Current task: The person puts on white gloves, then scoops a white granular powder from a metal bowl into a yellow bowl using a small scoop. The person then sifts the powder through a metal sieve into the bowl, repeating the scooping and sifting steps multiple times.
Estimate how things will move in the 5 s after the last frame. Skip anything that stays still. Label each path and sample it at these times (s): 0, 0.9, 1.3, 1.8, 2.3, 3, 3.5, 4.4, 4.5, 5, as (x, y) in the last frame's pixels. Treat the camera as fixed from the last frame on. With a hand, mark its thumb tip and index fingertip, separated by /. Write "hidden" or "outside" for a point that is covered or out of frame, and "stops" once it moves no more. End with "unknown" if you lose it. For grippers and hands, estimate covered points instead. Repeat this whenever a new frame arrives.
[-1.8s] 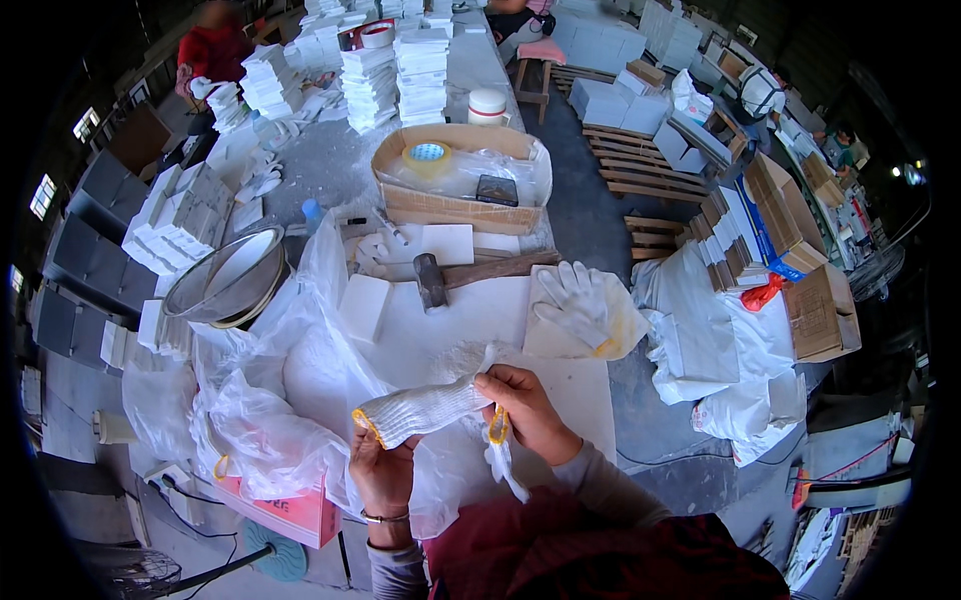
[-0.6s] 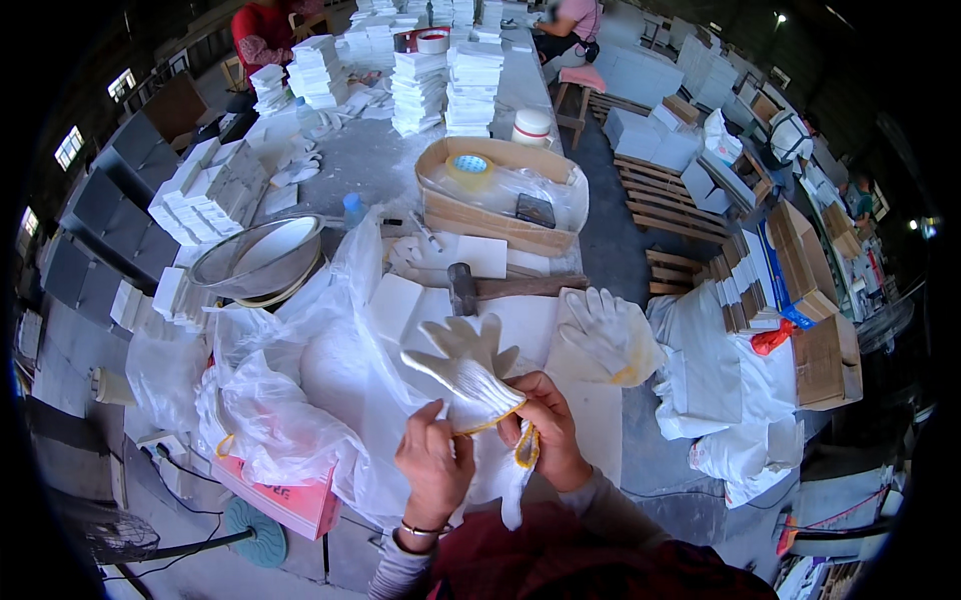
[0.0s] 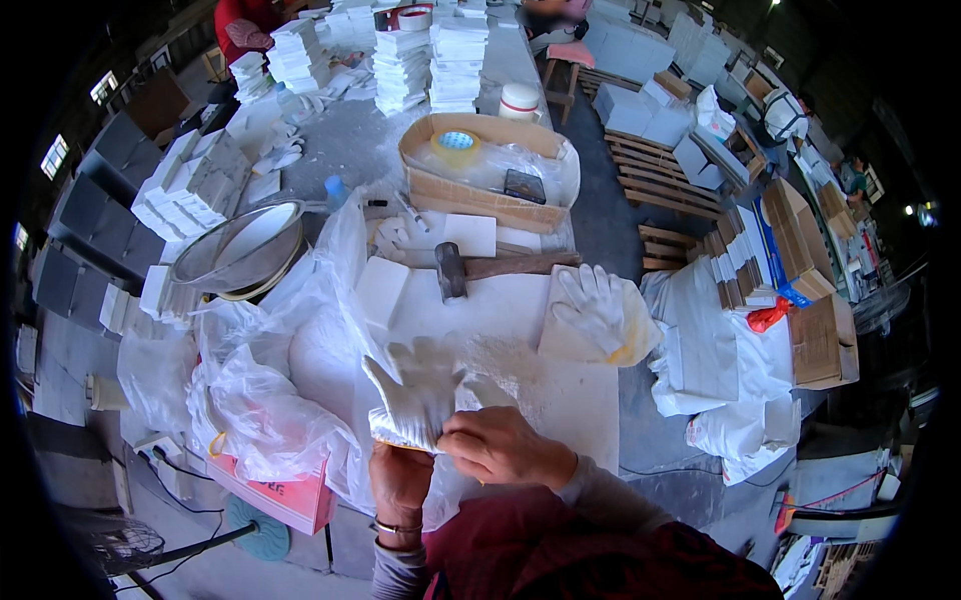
white knit glove with yellow cuff: (416, 396) (427, 385) (436, 380) (426, 390) (404, 399) (400, 414) (414, 402) (439, 400) (440, 400) (426, 414)
left hand: (377, 424)/(398, 405) (432, 423)/(427, 409) (399, 418)/(403, 398) (376, 410)/(381, 400) (403, 445)/(392, 424) (395, 448)/(388, 440) (375, 442)/(374, 418) (408, 395)/(422, 381) (412, 389)/(426, 376) (418, 379)/(436, 370)
right hand: (455, 453)/(447, 447) (423, 448)/(431, 431) (420, 459)/(439, 448) (415, 472)/(431, 464) (410, 483)/(422, 477) (401, 494)/(416, 483) (419, 487)/(427, 476) (427, 487)/(443, 477) (421, 489)/(439, 479) (423, 504)/(412, 489)

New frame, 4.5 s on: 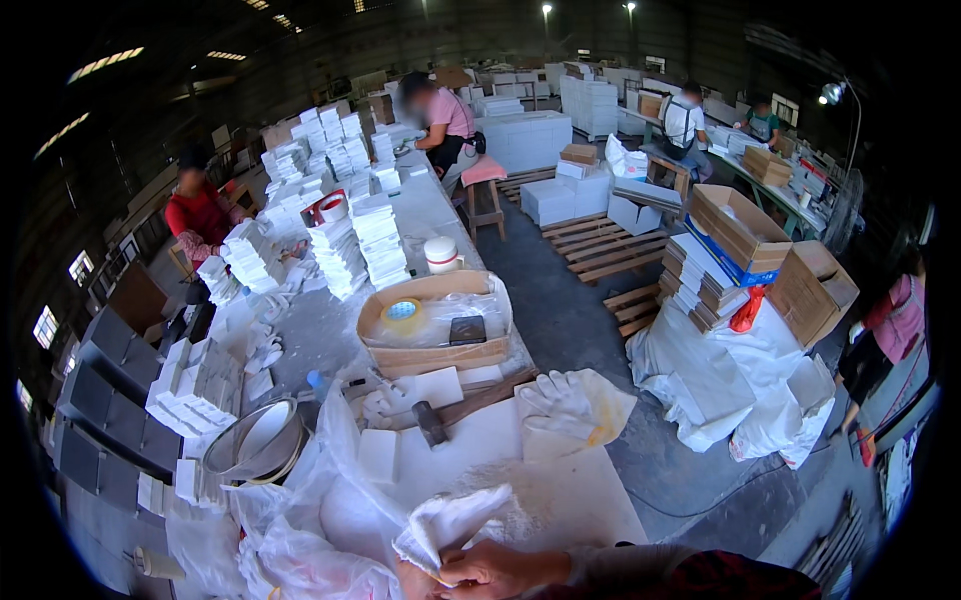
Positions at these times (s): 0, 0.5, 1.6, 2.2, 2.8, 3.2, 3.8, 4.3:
white knit glove with yellow cuff: (446, 525) (438, 538) (421, 553) (416, 554) (413, 551) (459, 545) (469, 525) hidden
left hand: (422, 522)/(433, 510) (424, 514)/(440, 504) (432, 529)/(454, 516) (412, 526)/(436, 514) (400, 524)/(427, 513) (444, 516)/(483, 503) (428, 510)/(476, 472) (443, 534)/(472, 528)
right hand: (448, 594)/(462, 584) outside/(445, 598) outside outside outside outside outside (598, 426)/(594, 407)

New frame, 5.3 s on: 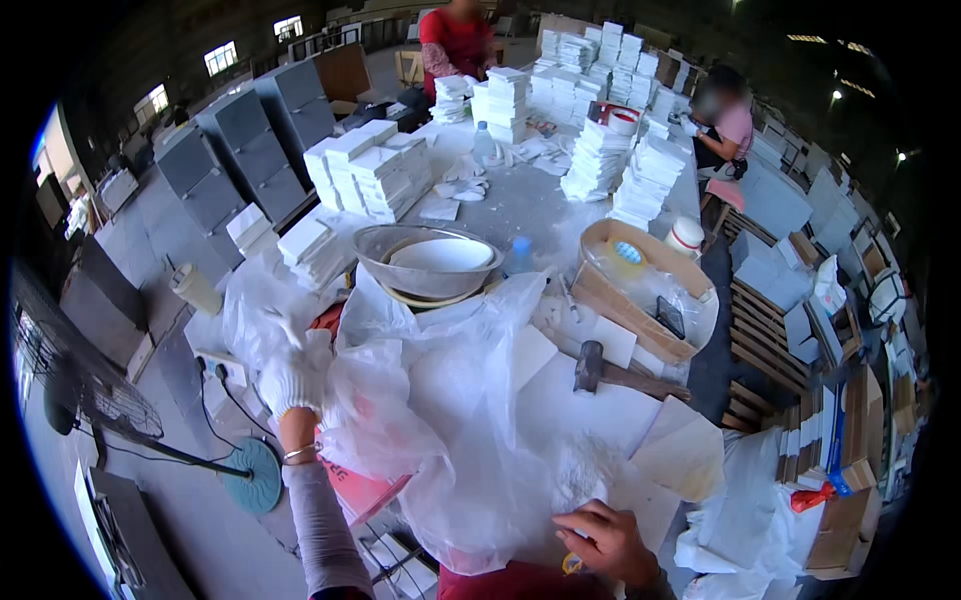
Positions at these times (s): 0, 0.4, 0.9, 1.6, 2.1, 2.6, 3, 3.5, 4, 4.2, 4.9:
white knit glove with yellow cuff: hidden (591, 531) (610, 529) (631, 523) (623, 482) (645, 486) (637, 473) (633, 491) (638, 504) (623, 489) (607, 480)
bunch of white work gloves: (281, 345) (318, 360) stops
left hand: (308, 356)/(289, 352) (414, 397)/(385, 363) (620, 544)/(612, 516) (625, 530)/(630, 510) (640, 519)/(620, 510) (639, 539)/(620, 535) (629, 534)/(610, 530) (666, 532)/(654, 525) (656, 509)/(651, 500) (658, 499)/(653, 497) (678, 523)/(667, 510)
right hand: (565, 529)/(561, 516) (591, 516)/(589, 507) (635, 496)/(633, 485) (657, 521)/(651, 506) (630, 512)/(642, 503) (676, 498)/(681, 472) (665, 505)/(677, 463) (637, 517)/(663, 483) (664, 539)/(673, 517) (671, 520)/(669, 508) (630, 516)/(635, 487)

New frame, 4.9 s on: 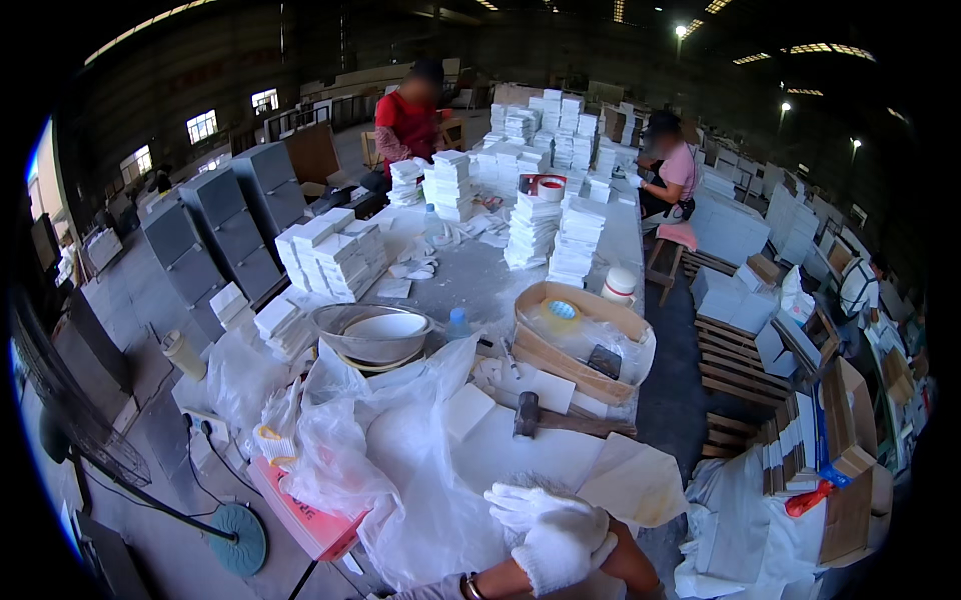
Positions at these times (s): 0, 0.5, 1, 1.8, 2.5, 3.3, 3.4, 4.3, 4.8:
white knit glove with yellow cuff: (541, 510) (595, 498) (598, 507) (586, 502) (605, 482) (614, 487) (611, 490) hidden hidden
left hand: (615, 540)/(604, 530) (608, 557)/(598, 552) (626, 550)/(615, 543) (622, 563)/(610, 561) (603, 564)/(624, 553) (624, 561)/(618, 560) (622, 562)/(616, 561) (577, 560)/(556, 557) (536, 516)/(537, 516)
right hand: (573, 542)/(575, 516) (616, 516)/(608, 496) (602, 515)/(599, 502) (586, 526)/(581, 499) (577, 482)/(577, 460) (597, 462)/(593, 449) (601, 470)/(588, 457) (626, 475)/(549, 471) (621, 519)/(543, 523)

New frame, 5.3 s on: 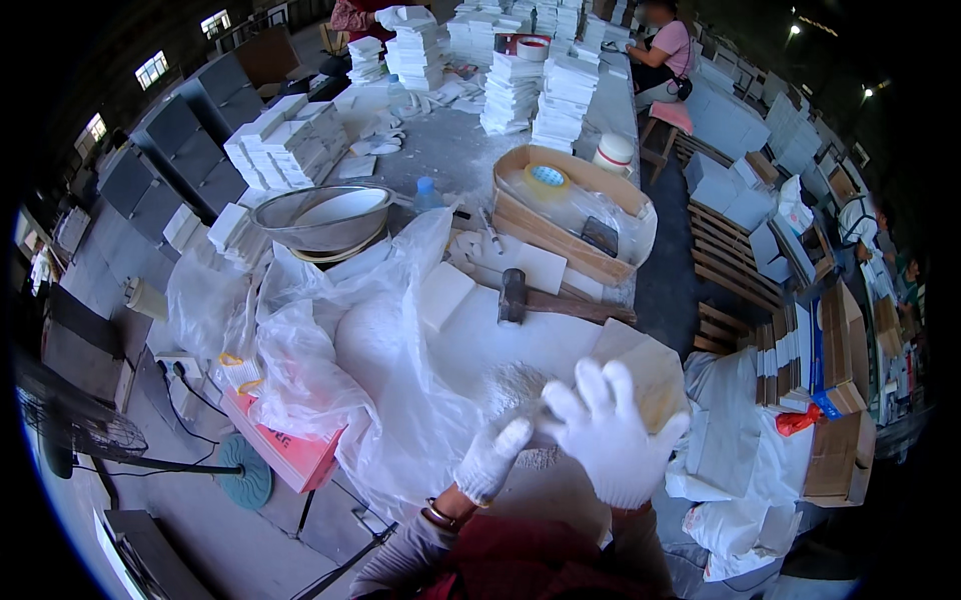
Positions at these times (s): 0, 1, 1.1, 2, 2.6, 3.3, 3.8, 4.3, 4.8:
left hand: (538, 426)/(553, 415) (552, 479)/(543, 474) (551, 487)/(546, 482) (485, 399)/(483, 393) (490, 416)/(495, 418) (578, 484)/(579, 471) (571, 514)/(571, 500) (479, 405)/(495, 376) (383, 400)/(395, 398)
right hand: (695, 415)/(606, 359) (639, 366)/(557, 328) (628, 364)/(550, 332) (590, 386)/(515, 358) (653, 391)/(535, 360) (654, 384)/(572, 332) (644, 407)/(556, 368) (692, 421)/(622, 357) (561, 471)/(529, 466)

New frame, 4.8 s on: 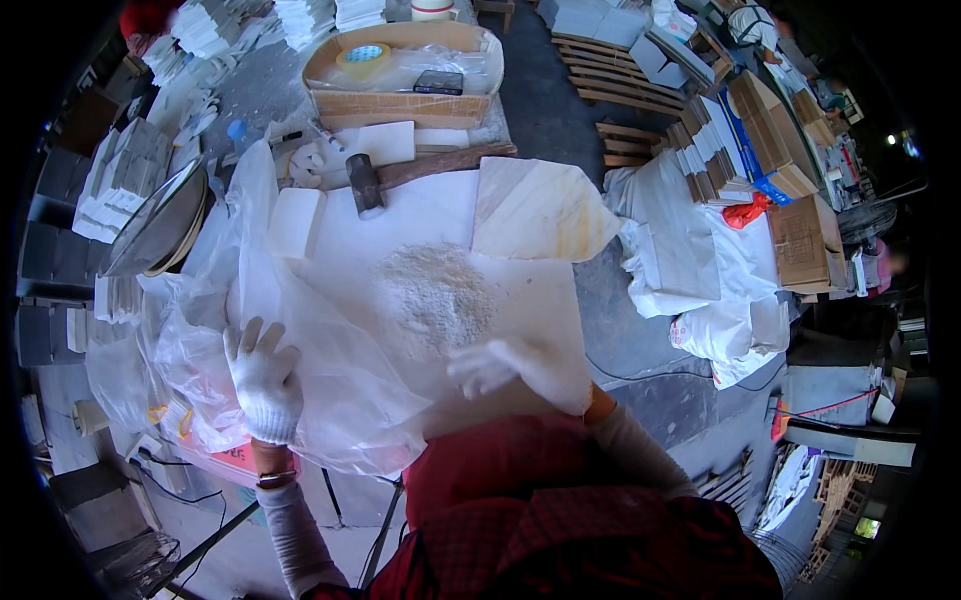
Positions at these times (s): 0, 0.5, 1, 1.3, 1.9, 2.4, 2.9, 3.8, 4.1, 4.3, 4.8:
white marble slab with yellow veins: (541, 210) (541, 210) (541, 210) (541, 210) (543, 208) (539, 193) (531, 188) stops
left hand: (285, 365)/(294, 356) (270, 391)/(279, 370) (347, 382)/(373, 349) (372, 368)/(383, 338) (488, 235)/(478, 220) (468, 189)/(465, 178) (442, 186)/(436, 179) (374, 296)/(367, 280) (482, 318)/(482, 299) (490, 306)/(492, 287) (518, 276)/(521, 258)
right hand: (496, 348)/(462, 356) (505, 343)/(472, 346) (515, 326)/(503, 317) (624, 231)/(630, 229) (601, 225)/(583, 235) (586, 218)/(569, 236) (557, 262)/(568, 271) (597, 290)/(586, 272) (569, 318)/(561, 308) (583, 334)/(580, 333) (550, 324)/(547, 318)

